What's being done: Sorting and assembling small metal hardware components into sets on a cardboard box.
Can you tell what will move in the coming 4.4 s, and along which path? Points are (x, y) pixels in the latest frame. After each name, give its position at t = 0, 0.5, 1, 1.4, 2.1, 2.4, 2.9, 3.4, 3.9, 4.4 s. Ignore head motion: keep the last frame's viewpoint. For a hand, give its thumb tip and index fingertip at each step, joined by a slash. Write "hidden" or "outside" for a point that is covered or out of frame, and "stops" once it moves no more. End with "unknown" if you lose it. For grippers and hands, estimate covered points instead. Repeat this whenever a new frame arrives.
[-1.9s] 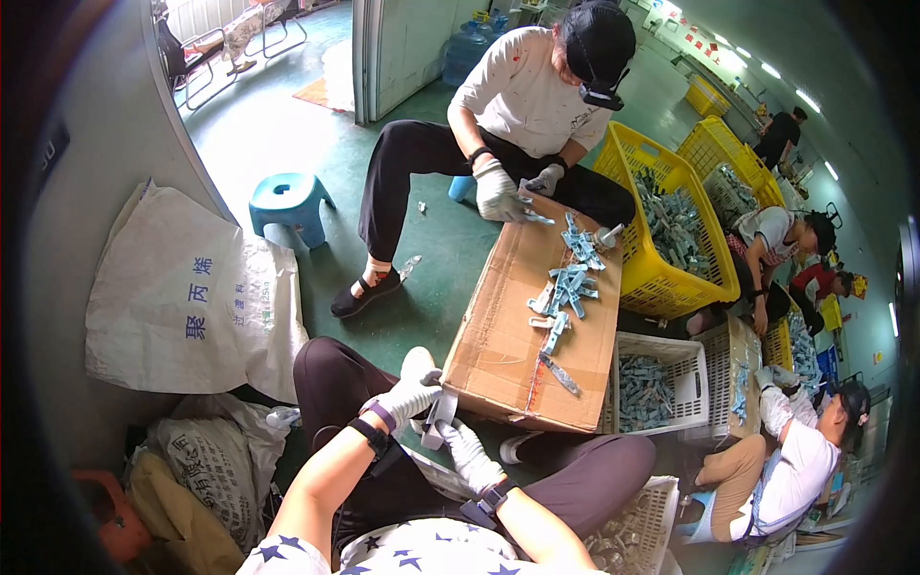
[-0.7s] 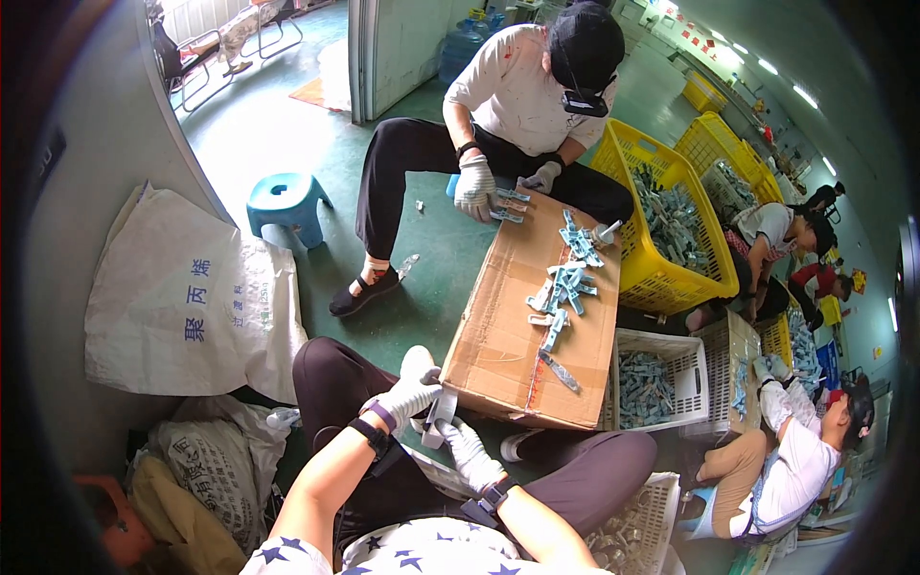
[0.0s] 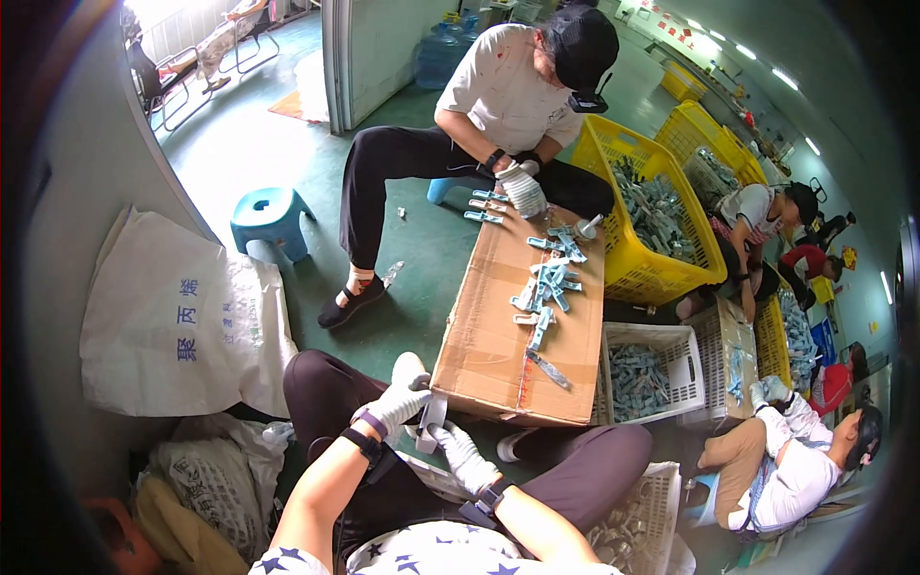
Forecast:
white tape roll: (430, 421) (432, 418) (445, 422) stops
left hand: (431, 396)/(432, 380) (425, 392)/(424, 381) (432, 389)/(433, 386) (419, 387)/(421, 383) (407, 387)/(409, 386) (414, 386)/(415, 386) (414, 385)/(416, 387) (414, 387)/(416, 387) (418, 392)/(420, 390) (430, 392)/(430, 386)
right hand: (430, 427)/(423, 424) (446, 431)/(451, 416) (692, 473)/(695, 464) (595, 502)/(600, 497) (580, 490)/(579, 485) (559, 507)/(556, 495) (555, 503)/(555, 497) (545, 498)/(549, 492) (545, 503)/(553, 494) (578, 500)/(590, 491)

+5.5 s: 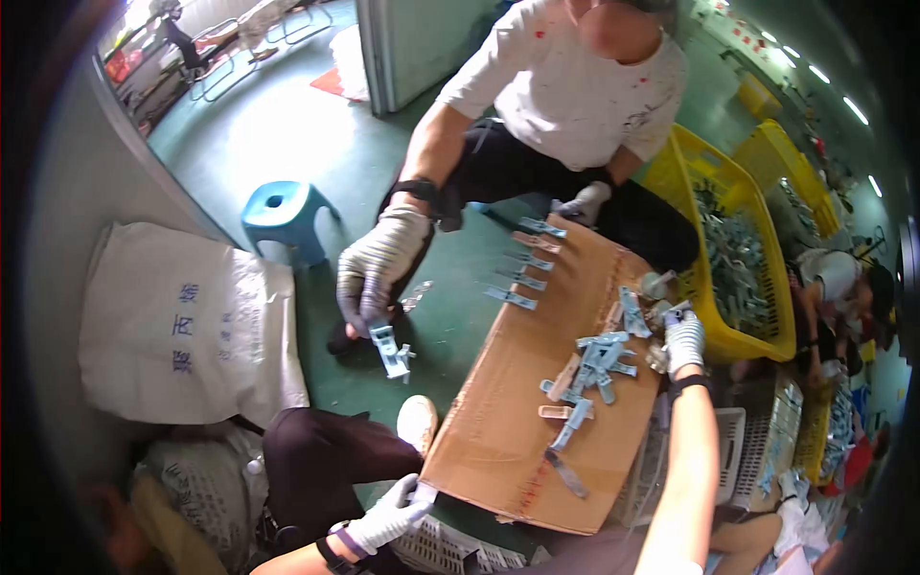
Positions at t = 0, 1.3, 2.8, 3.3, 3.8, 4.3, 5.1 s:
white tape roll: (418, 502) (422, 517) (429, 523) (436, 522) (419, 521) (415, 512) (411, 508)
handful of round metal stemmed parts: (664, 316) (643, 341) (656, 352) stops
light blue metal hinge piece: (571, 425) (571, 425) (571, 425) (571, 425) (571, 425) (583, 396) (585, 395)
left hand: (431, 506)/(419, 475) (351, 374)/(356, 377) (406, 480)/(405, 454) (412, 497)/(410, 462) (413, 475)/(413, 455) (408, 458)/(409, 441) (412, 464)/(405, 440)
right hand: (669, 314)/(675, 317) (655, 328)/(657, 331) (646, 464)/(642, 463) (611, 471)/(608, 462) (587, 505)/(597, 484) (552, 426)/(551, 413) (400, 499)/(398, 486)

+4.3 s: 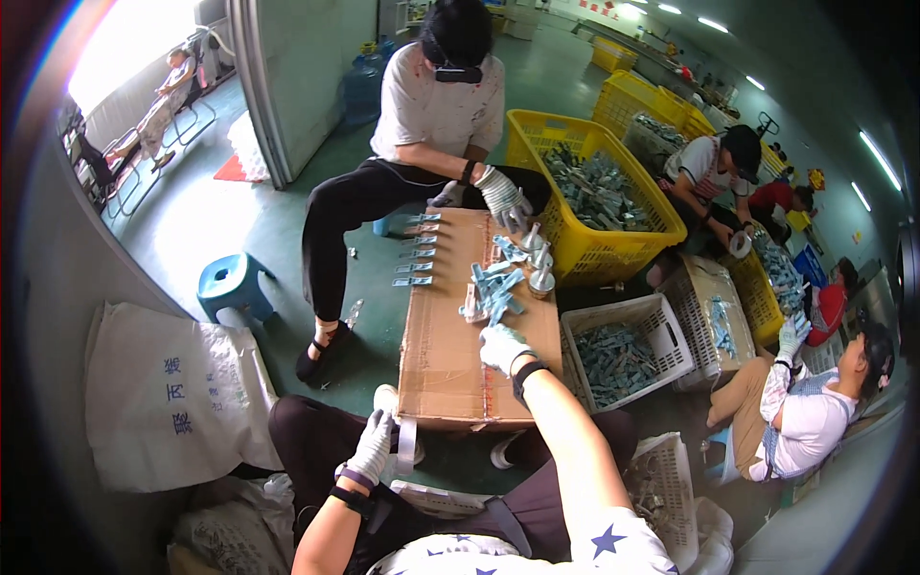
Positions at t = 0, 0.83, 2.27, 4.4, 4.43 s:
left hand: (388, 415)/(386, 409) (394, 422)/(384, 412) (412, 434)/(418, 427) (413, 419)/(414, 420) (412, 419)/(414, 420)
right hand: (486, 349)/(483, 343) (396, 454)/(391, 447) (394, 459)/(387, 456) (438, 462)/(435, 458) (438, 462)/(435, 459)

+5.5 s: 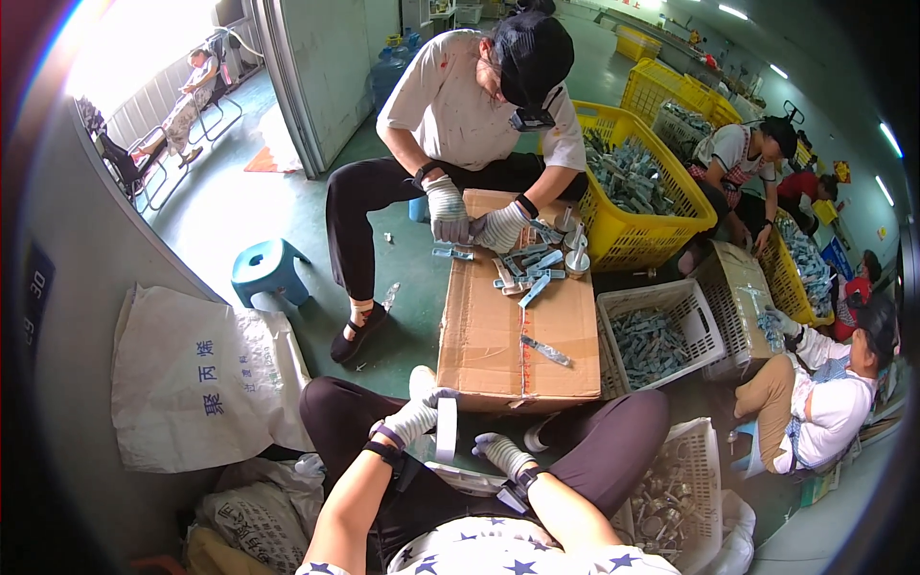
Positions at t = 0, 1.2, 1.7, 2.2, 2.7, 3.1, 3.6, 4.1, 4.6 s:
left hand: (453, 410)/(456, 403) (454, 413)/(456, 403) (456, 404)/(456, 405) (454, 404)/(455, 404) (454, 406)/(454, 404) (454, 405)/(454, 404) (456, 409)/(455, 404) (457, 420)/(460, 404) (452, 439)/(463, 416)
right hand: (475, 442)/(470, 445) (475, 442)/(469, 447) (476, 443)/(470, 445) (476, 442)/(470, 449) (476, 441)/(470, 449) (477, 442)/(472, 448) (476, 440)/(474, 437) (554, 360)/(558, 348) (550, 360)/(552, 347)

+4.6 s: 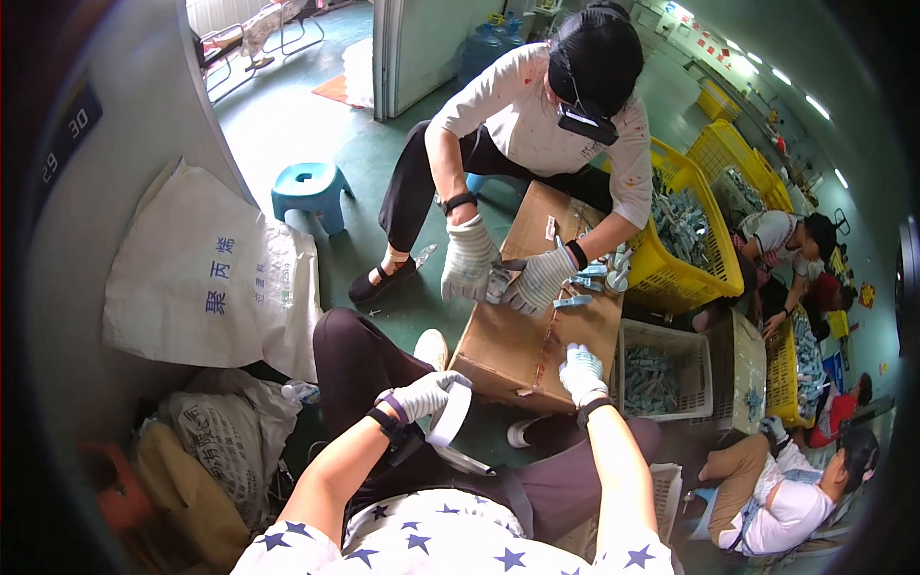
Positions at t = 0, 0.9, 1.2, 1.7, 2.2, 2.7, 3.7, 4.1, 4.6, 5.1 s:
white tape roll: (448, 414) (451, 419) (454, 416) (496, 371) (511, 334) (512, 365) (526, 349) (489, 362) (448, 404) (451, 406)
flat metal knife: (562, 354) (475, 367) (551, 354) (559, 350) stops
left hand: (452, 408)/(469, 389) (447, 407)/(465, 393) (454, 408)/(474, 387) (493, 328)/(500, 323) (524, 299)/(518, 260) (531, 208)/(504, 184) (530, 213)/(493, 190) (536, 225)/(502, 207) (453, 364)/(441, 343) (438, 377)/(455, 353)
right hand: (564, 363)/(569, 352) (486, 373)/(487, 372) (549, 368)/(554, 349) (499, 373)/(483, 363) (507, 345)/(496, 333) (512, 390)/(485, 371) (520, 379)/(503, 351) (475, 393)/(466, 369) (442, 402)/(430, 399) (446, 400)/(434, 400)

